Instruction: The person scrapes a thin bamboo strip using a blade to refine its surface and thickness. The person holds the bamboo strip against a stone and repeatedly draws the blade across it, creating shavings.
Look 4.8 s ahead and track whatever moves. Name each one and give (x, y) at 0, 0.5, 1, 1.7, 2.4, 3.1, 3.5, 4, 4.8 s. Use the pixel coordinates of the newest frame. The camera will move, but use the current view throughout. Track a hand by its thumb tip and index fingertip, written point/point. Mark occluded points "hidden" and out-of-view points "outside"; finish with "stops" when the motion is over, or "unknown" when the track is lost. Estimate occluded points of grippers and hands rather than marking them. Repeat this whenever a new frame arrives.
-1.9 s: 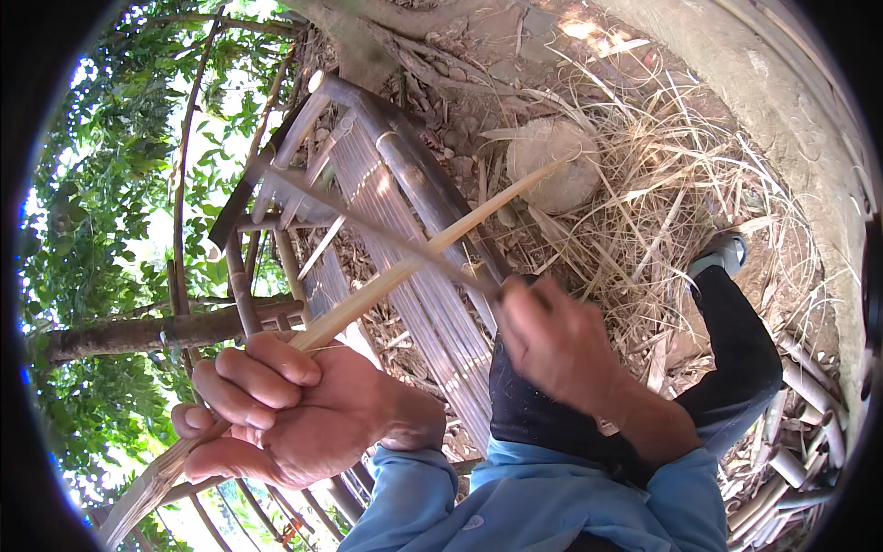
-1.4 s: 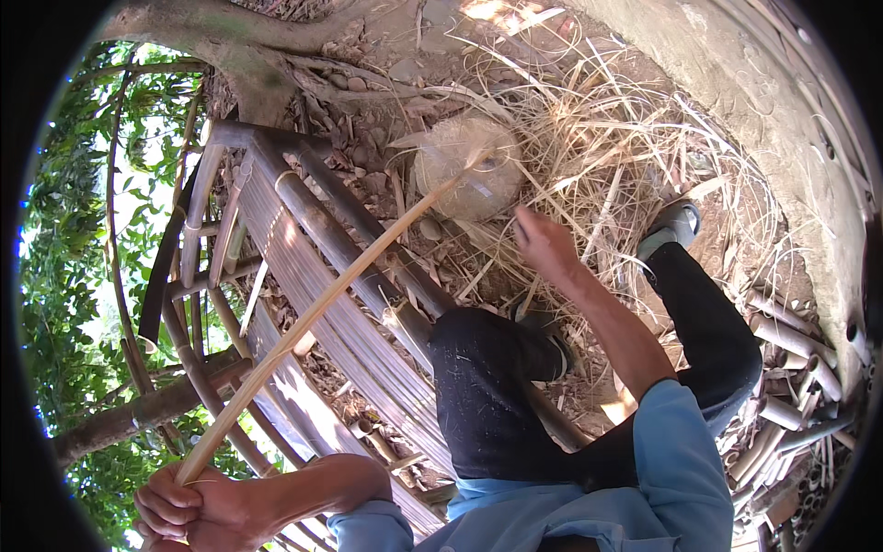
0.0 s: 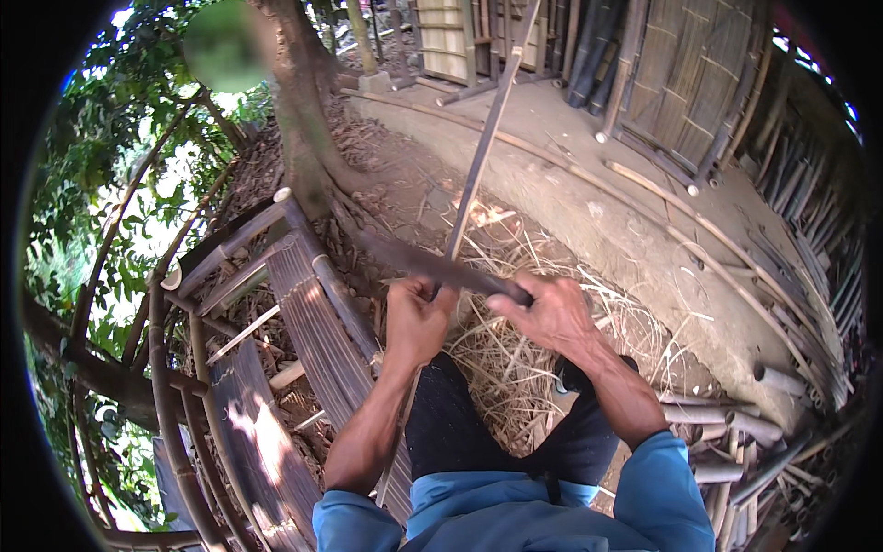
machete with black handle: (453, 273) (520, 238) (569, 220) (505, 305) (583, 220) (533, 288) (586, 242) (568, 260) (487, 359)
long thin bamboo strip: (457, 235) (499, 265) (518, 289) (491, 301) (526, 304) (518, 309) (533, 321) (525, 322) (502, 332)
left hand: (455, 280)/(458, 267) (469, 361)/(471, 353) (437, 430)/(440, 418) (482, 353)/(488, 337) (448, 444)/(453, 435) (488, 378)/(492, 358) (487, 411)/(490, 398) (431, 468)/(435, 457) (496, 369)/(502, 346)
right hand: (497, 298)/(527, 297) (548, 259)/(569, 270) (586, 240)/(598, 252) (526, 333)/(550, 329) (596, 255)/(610, 264) (555, 313)/(569, 323) (596, 281)/(603, 300) (590, 282)/(604, 289) (519, 374)/(539, 362)

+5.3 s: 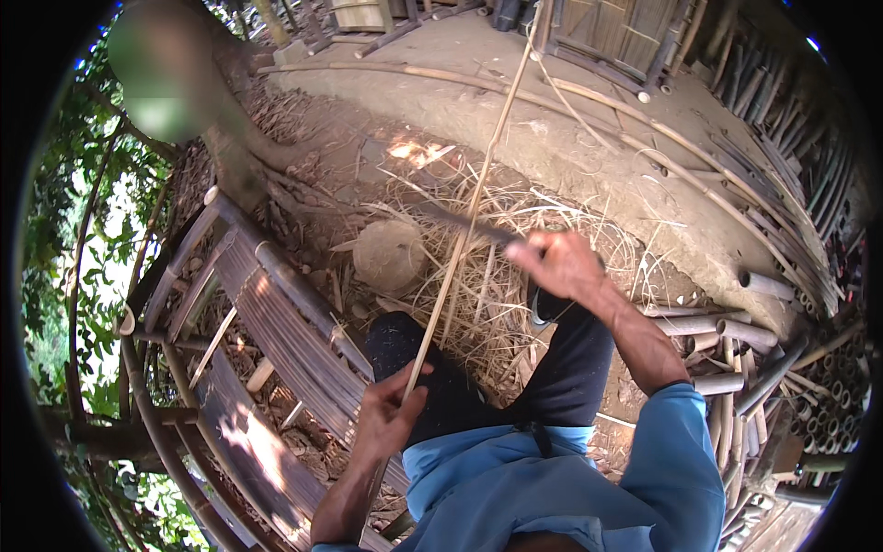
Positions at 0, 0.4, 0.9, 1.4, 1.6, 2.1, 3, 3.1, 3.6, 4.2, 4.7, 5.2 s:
machete with black handle: (483, 230) (489, 229) (519, 182) (591, 162) (551, 173) (444, 292) (510, 203) (533, 180) (618, 151) (478, 241) (506, 211) (483, 236)
long thin bamboo strip: (450, 273) (469, 264) (457, 262) (492, 302) (462, 301) (444, 269) (460, 270) (469, 274) (473, 277) (457, 267) (466, 280) (492, 289)
left hand: (420, 394)/(427, 375) (400, 442)/(408, 425) (379, 475)/(380, 455) (357, 510)/(364, 493) (404, 435)/(411, 411) (453, 303)/(453, 272) (408, 403)/(414, 374) (409, 413)/(413, 388) (393, 453)/(393, 452) (451, 338)/(452, 315) (424, 412)/(428, 387) (409, 462)/(410, 441)
right hand: (513, 241)/(535, 255) (522, 244)/(539, 253) (545, 196)/(562, 218) (568, 172)/(563, 173) (518, 194)/(516, 205) (481, 309)/(498, 305) (536, 238)/(549, 270) (549, 213)/(565, 243) (617, 169)/(616, 206) (503, 276)/(519, 285) (551, 219)/(560, 252) (617, 162)/(617, 199)

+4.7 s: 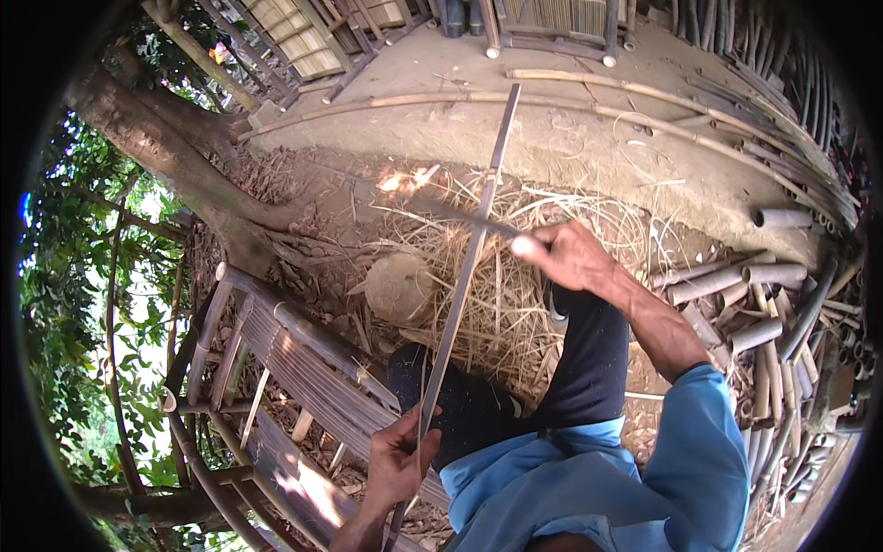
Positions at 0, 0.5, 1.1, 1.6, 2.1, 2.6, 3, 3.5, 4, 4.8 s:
machete with black handle: (486, 225) (467, 257) (440, 301) (500, 237) (490, 231) (580, 126) (433, 337) (496, 173) (508, 174) (480, 208)
long thin bamboo strip: (457, 304) (486, 305) (442, 295) (458, 305) (452, 312) (469, 315) (441, 301) (458, 311) (469, 318) (447, 321)
left hand: (440, 434)/(441, 410) (434, 481)/(434, 462) (452, 330)/(453, 305) (446, 408)/(452, 382) (438, 433)/(442, 415) (437, 480)/(439, 460) (450, 350)/(451, 320) (452, 412)/(457, 388) (438, 450)/(450, 443) (423, 422)/(414, 408)
right hand: (529, 223)/(551, 250) (586, 142)/(601, 178) (470, 325)/(505, 310) (524, 248)/(544, 258) (514, 236)/(544, 249) (578, 150)/(592, 185) (468, 348)/(498, 331) (524, 217)/(544, 223) (520, 205)/(550, 219) (500, 242)/(524, 263)

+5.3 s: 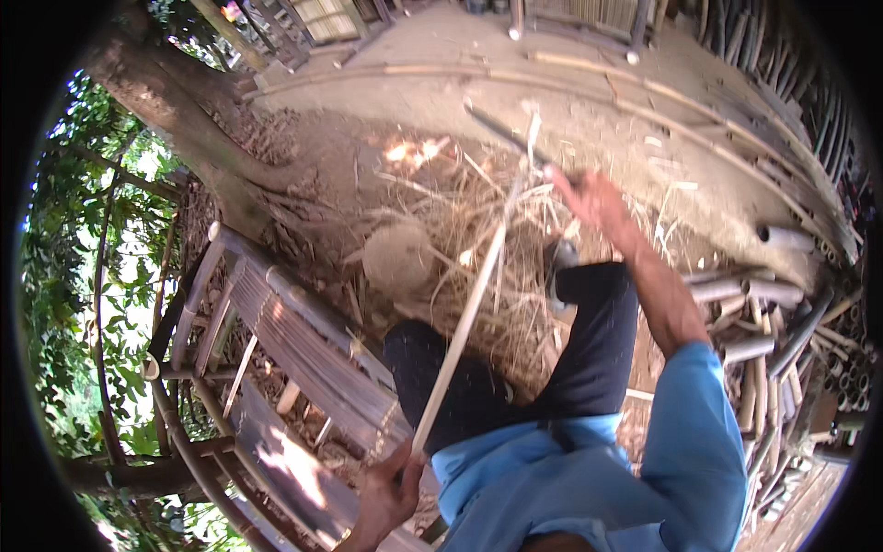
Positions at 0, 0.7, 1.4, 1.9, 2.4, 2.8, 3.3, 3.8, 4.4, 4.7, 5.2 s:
machete with black handle: (524, 148) (495, 140) (318, 302) (297, 405) (314, 425) (318, 417) (314, 402) (317, 430) (309, 429) (229, 447) (203, 455)
long thin bamboo strip: (466, 320) (357, 406) (299, 448) (272, 479) (288, 475) (289, 471) (290, 467) (310, 490) stops
right hand: (533, 197)/(550, 209) (479, 176)/(491, 198) (300, 320)/(308, 325) (299, 429)/(305, 423) (315, 442)/(320, 435) (315, 433)/(321, 427) (313, 423)/(319, 409) (337, 425)/(341, 418) (334, 427)/(329, 411) (274, 508)/(287, 500) (219, 472)/(243, 504)

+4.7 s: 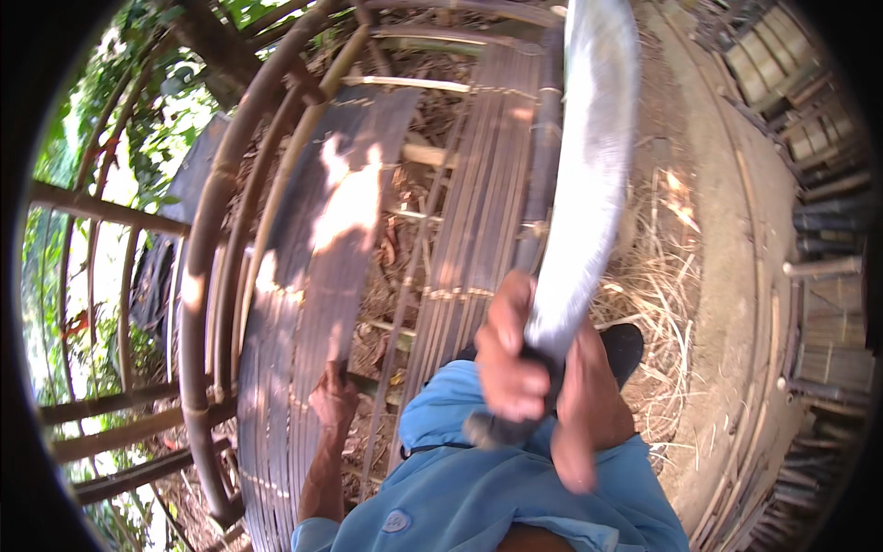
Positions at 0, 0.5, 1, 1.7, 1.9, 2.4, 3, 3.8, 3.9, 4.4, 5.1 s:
machete with black handle: (579, 228) (655, 247) (629, 214) (663, 262) (654, 278) (640, 382) (701, 332) (703, 325) (711, 329) (658, 321) (628, 281)
long thin bamboo strip: hidden (347, 282) (323, 292) (470, 203) (488, 213) (645, 227) (756, 409) (756, 438) (752, 438) (742, 419) (670, 255)
left hand: (344, 382)/(336, 369) (333, 382)/(326, 369) (307, 353)/(296, 329) (385, 250)/(392, 239) (281, 180)/(303, 170) outside unknown
right hand: (539, 365)/(503, 337) (627, 284)/(574, 346) (555, 301)/(566, 238) (635, 235)/(634, 247) (625, 259)/(629, 262) (615, 397)/(633, 377) (656, 396)/(681, 386) (657, 389)/(674, 393) (654, 401)/(669, 405) (631, 361)/(639, 366) (613, 314)/(624, 316)

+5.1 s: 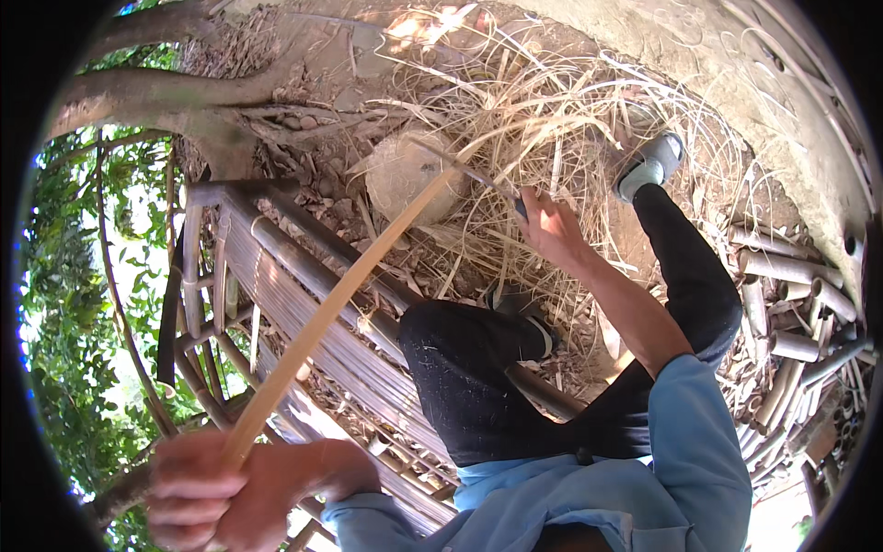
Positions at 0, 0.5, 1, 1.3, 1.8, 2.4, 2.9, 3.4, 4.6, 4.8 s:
machete with black handle: (480, 178) (416, 250) (327, 312) (393, 230) (392, 318) (405, 225) (416, 184) (290, 337) (383, 213) (402, 210)
long thin bamboo strip: (324, 317) (287, 400) (300, 395) (324, 366) (339, 340) (353, 305) (289, 354) (273, 422) (320, 341) (320, 340)
left hand: outside/(194, 542) outside outside outside outside (160, 540)/(174, 518) outside/(167, 540) outside outside/(199, 551) outside/(199, 548)
right hand: (517, 216)/(527, 200) (460, 291)/(475, 276) (416, 352)/(422, 327) (438, 276)/(452, 258) (432, 282)/(438, 270) (464, 216)/(472, 206) (454, 230)/(461, 212) (388, 385)/(379, 359) (425, 260)/(430, 253) (440, 240)/(440, 231)

